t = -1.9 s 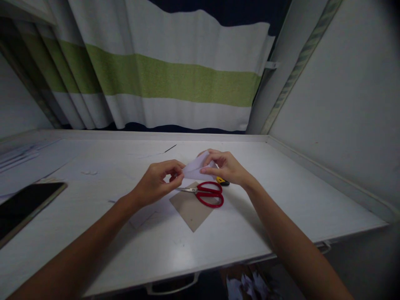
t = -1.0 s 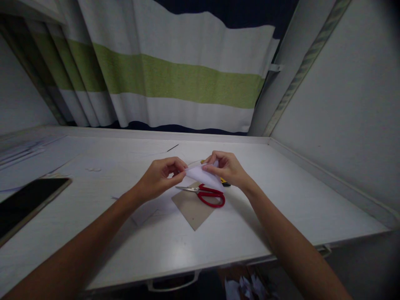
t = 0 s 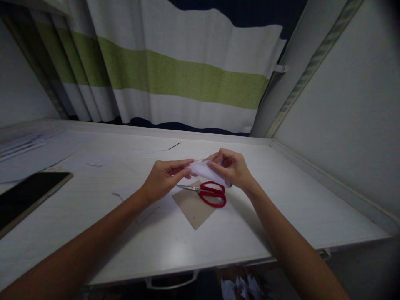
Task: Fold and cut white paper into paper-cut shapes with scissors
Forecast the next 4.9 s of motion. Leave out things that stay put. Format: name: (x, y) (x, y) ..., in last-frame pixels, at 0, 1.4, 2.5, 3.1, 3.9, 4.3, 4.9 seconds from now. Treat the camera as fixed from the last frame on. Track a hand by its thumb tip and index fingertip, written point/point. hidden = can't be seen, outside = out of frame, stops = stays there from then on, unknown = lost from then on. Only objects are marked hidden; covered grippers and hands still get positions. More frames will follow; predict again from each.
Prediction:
folded white paper triangle: (204, 170) (204, 167) (202, 173) (200, 186) (197, 174) (192, 161) (188, 155)
left hand: (192, 172)/(194, 161) (191, 164)/(192, 163) (194, 174)/(193, 175) (199, 192)/(186, 201) (194, 183)/(193, 203) (194, 170)/(187, 199) (190, 166)/(198, 180)
right hand: (209, 165)/(217, 167) (211, 162)/(219, 165) (206, 166)/(215, 158) (195, 181)/(203, 171) (215, 147)/(209, 151) (196, 164)/(201, 179) (225, 143)/(219, 150)

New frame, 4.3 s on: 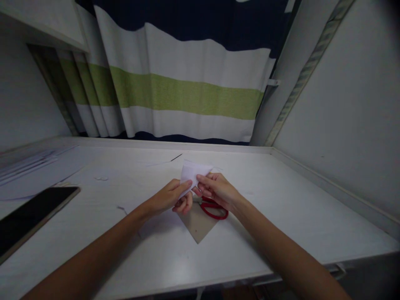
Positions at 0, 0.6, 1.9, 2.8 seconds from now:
folded white paper triangle: (193, 173) (189, 168) (221, 154) (190, 154)
left hand: (194, 182)/(189, 211) (191, 179)/(199, 192) (196, 196)/(203, 198) (177, 147)/(187, 147)
right hand: (197, 176)/(202, 190) (224, 156)/(218, 162) (226, 155)/(227, 167) (189, 160)/(186, 160)

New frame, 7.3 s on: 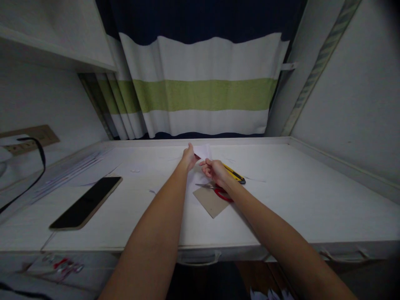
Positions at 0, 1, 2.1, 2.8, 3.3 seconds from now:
folded white paper triangle: (202, 152) (201, 158) (207, 156) (175, 139) (172, 141)
left hand: (190, 143)/(201, 145) (200, 164)/(203, 162) (200, 163)/(200, 147) (183, 148)/(182, 152) (184, 148)/(182, 151)
right hand: (204, 160)/(202, 165) (206, 159)/(208, 166) (212, 153)/(211, 159) (221, 191)/(220, 180) (220, 189)/(221, 185)

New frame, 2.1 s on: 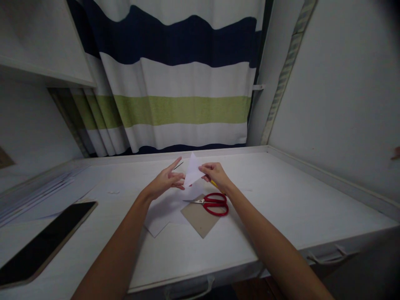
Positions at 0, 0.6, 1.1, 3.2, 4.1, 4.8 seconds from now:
folded white paper triangle: (193, 171) (160, 156) (157, 158) (167, 161) stops
red-handled scissors: (209, 203) (208, 204) (203, 199) (191, 164) hidden (196, 173)
left hand: (186, 180)/(186, 162) (168, 164)/(167, 169) (169, 164)/(168, 167) (177, 166)/(176, 167) (179, 172)/(178, 173) (178, 172)/(178, 173)
right hand: (198, 168)/(198, 174) (210, 207)/(208, 195) (209, 205)/(209, 200) (181, 160)/(186, 167) unknown

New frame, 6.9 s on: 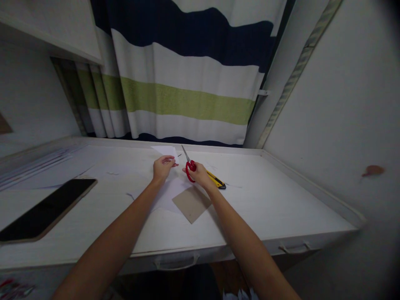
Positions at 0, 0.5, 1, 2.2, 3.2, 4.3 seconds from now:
right hand: (185, 169)/(188, 170) (186, 168)/(188, 172) (180, 171)/(184, 177) (186, 164)/(179, 178) stops

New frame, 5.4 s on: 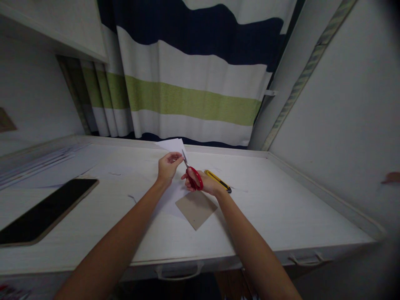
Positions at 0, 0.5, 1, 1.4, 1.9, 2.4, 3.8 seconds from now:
folded white paper triangle: (174, 147) (173, 141) (171, 140) (172, 141) (172, 142) (171, 142) (162, 138)
left hand: (184, 158)/(182, 156) (185, 155)/(178, 148) (181, 153)/(181, 150) (182, 154)/(181, 149) (182, 154)/(180, 150) (181, 154)/(180, 150) (175, 150)/(166, 139)

